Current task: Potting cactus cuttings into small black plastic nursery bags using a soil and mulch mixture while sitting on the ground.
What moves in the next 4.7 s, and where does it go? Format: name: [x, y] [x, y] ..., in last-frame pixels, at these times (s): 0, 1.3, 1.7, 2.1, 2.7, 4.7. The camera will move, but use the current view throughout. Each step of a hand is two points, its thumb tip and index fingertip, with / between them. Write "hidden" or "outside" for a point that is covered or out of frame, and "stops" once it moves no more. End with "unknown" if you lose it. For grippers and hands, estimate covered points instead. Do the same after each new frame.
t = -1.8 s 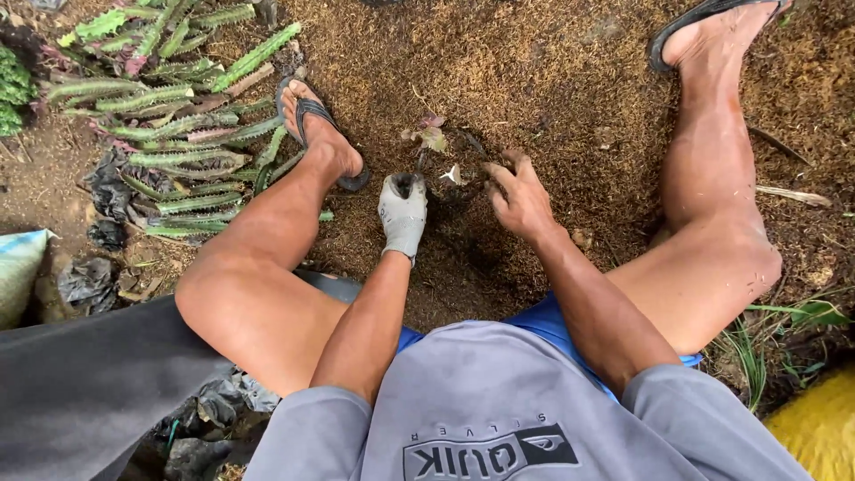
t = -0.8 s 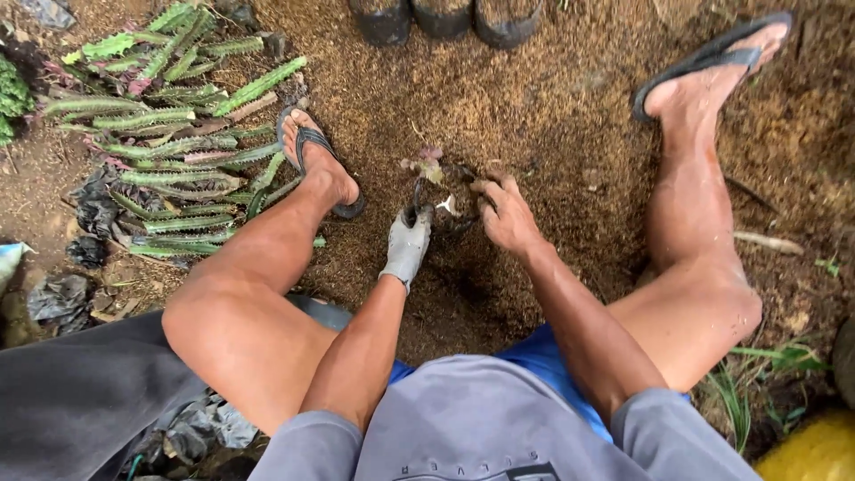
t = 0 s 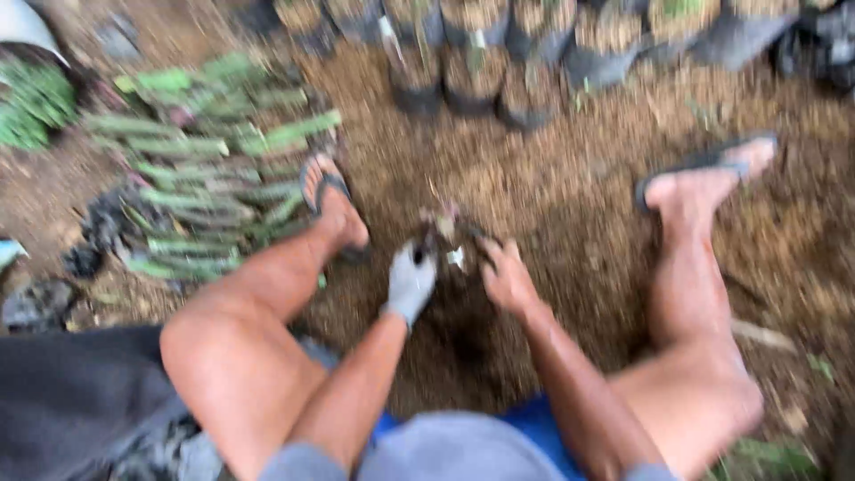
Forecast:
black plastic nursery bag with soil: [453, 249] [461, 267] [464, 269] [468, 269] [464, 262] [466, 271]
cactus cutting with purple leaves: [440, 223] [438, 236] [456, 226] [459, 228] [454, 224] [451, 244]
left hand: [436, 253]/[429, 250] [447, 269]/[435, 253] [454, 256]/[442, 248] [456, 267]/[440, 258] [428, 257]/[421, 254] [446, 257]/[452, 233]
right hand: [489, 271]/[483, 248] [512, 292]/[517, 280] [491, 270]/[481, 252] [493, 264]/[497, 235] [484, 361]/[494, 321] [479, 271]/[485, 251]

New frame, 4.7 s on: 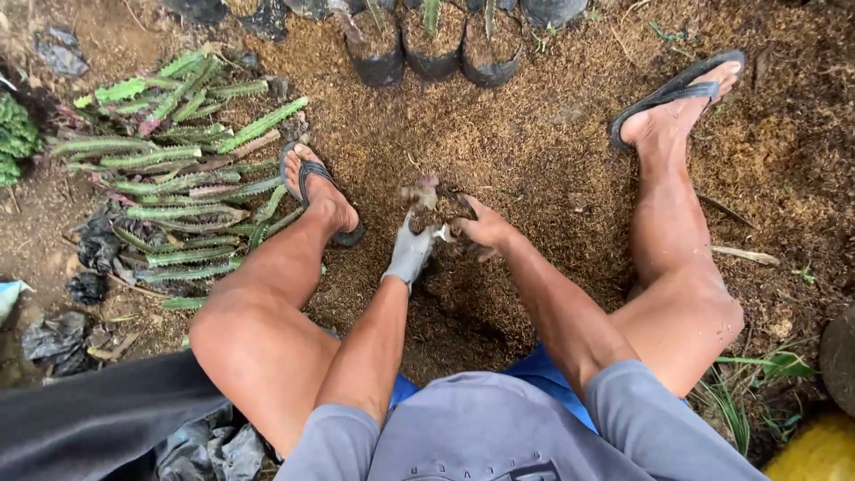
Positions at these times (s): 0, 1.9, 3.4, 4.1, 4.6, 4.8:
cactus cutting with purple leaves: [422, 195] [464, 198] stops
cactus cutting with white cut tip: [442, 234] [442, 234] [442, 234] [442, 234] [407, 214] [413, 204]
left hand: [421, 211]/[424, 187] [404, 195]/[407, 204] [428, 234]/[406, 226] [443, 223]/[406, 207] [429, 217]/[401, 215] [435, 215]/[407, 205]
right hand: [456, 219]/[460, 200] [473, 179]/[459, 180] [439, 232]/[453, 214] [445, 218]/[467, 196] [447, 226]/[460, 211] [470, 219]/[462, 210]

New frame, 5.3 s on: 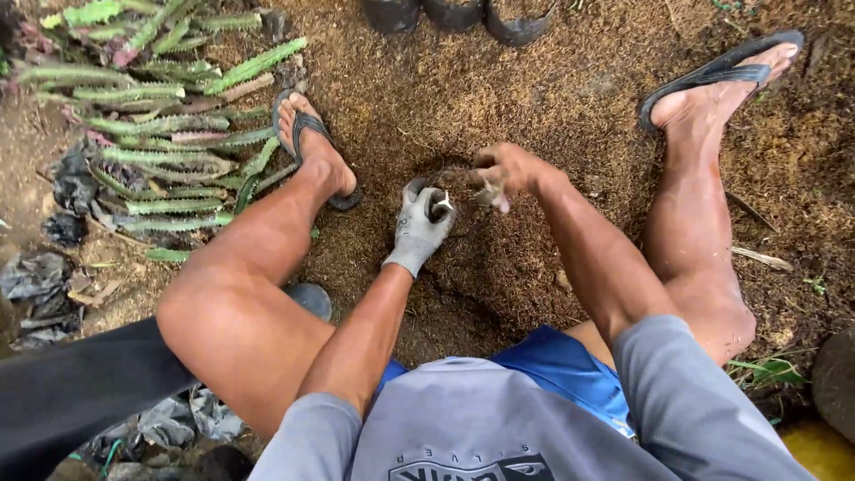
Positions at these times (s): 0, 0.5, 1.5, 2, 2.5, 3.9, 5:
cactus cutting with white cut tip: [442, 202] [442, 203] [445, 223] [432, 240] [470, 219] stops
left hand: [453, 212]/[442, 199] [454, 214]/[441, 198] [449, 220]/[433, 192] [438, 231]/[417, 206] [433, 215]/[393, 200] [443, 183]/[434, 168] [454, 192]/[447, 180]
right hand: [478, 169]/[474, 171] [464, 180]/[467, 172] [457, 244]/[462, 199] [457, 262]/[451, 213] [469, 255]/[461, 221] [482, 210]/[487, 190] [494, 193]/[481, 186]

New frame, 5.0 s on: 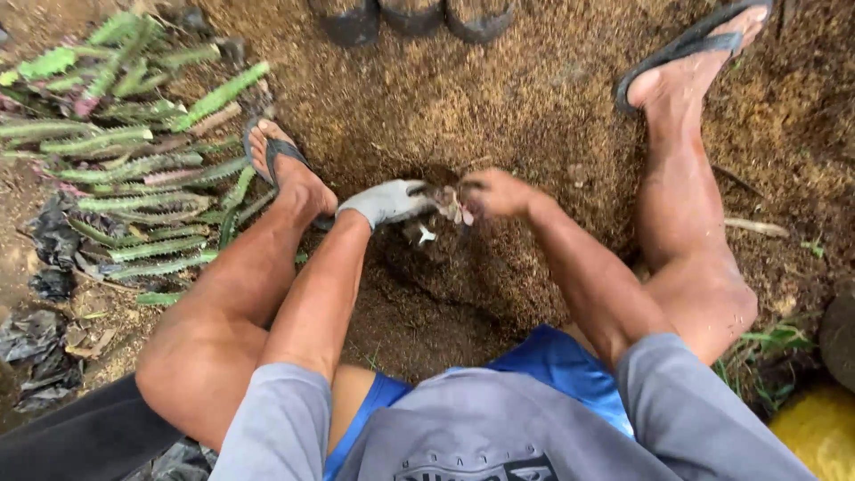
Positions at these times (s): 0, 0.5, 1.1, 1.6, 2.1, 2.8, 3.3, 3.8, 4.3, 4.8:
black plastic nursery bag with soil: [436, 214] [446, 231] [449, 230] [458, 228] [464, 227] [458, 234] [455, 230] [454, 235] [452, 230] [449, 240]
cactus cutting with purple leaves: [450, 204] [431, 201] [449, 205] [457, 195] [465, 203] [467, 200] [446, 207] [459, 216] stops
left hand: [430, 202]/[423, 188] [420, 217]/[416, 215] [429, 194]/[426, 200] [436, 198]/[441, 190] [439, 200]/[442, 190] [445, 198]/[447, 193] [438, 221]/[439, 198] [441, 234]/[426, 209] [442, 239]/[420, 213] [438, 246]/[425, 227]
right hand: [470, 199]/[458, 192] [493, 260]/[494, 238] [471, 231]/[469, 216] [471, 214]/[478, 188] [468, 195]/[469, 169] [463, 220]/[470, 199] [483, 209]/[482, 195] [479, 234]/[483, 211] [468, 236]/[477, 210] [471, 252]/[481, 211]

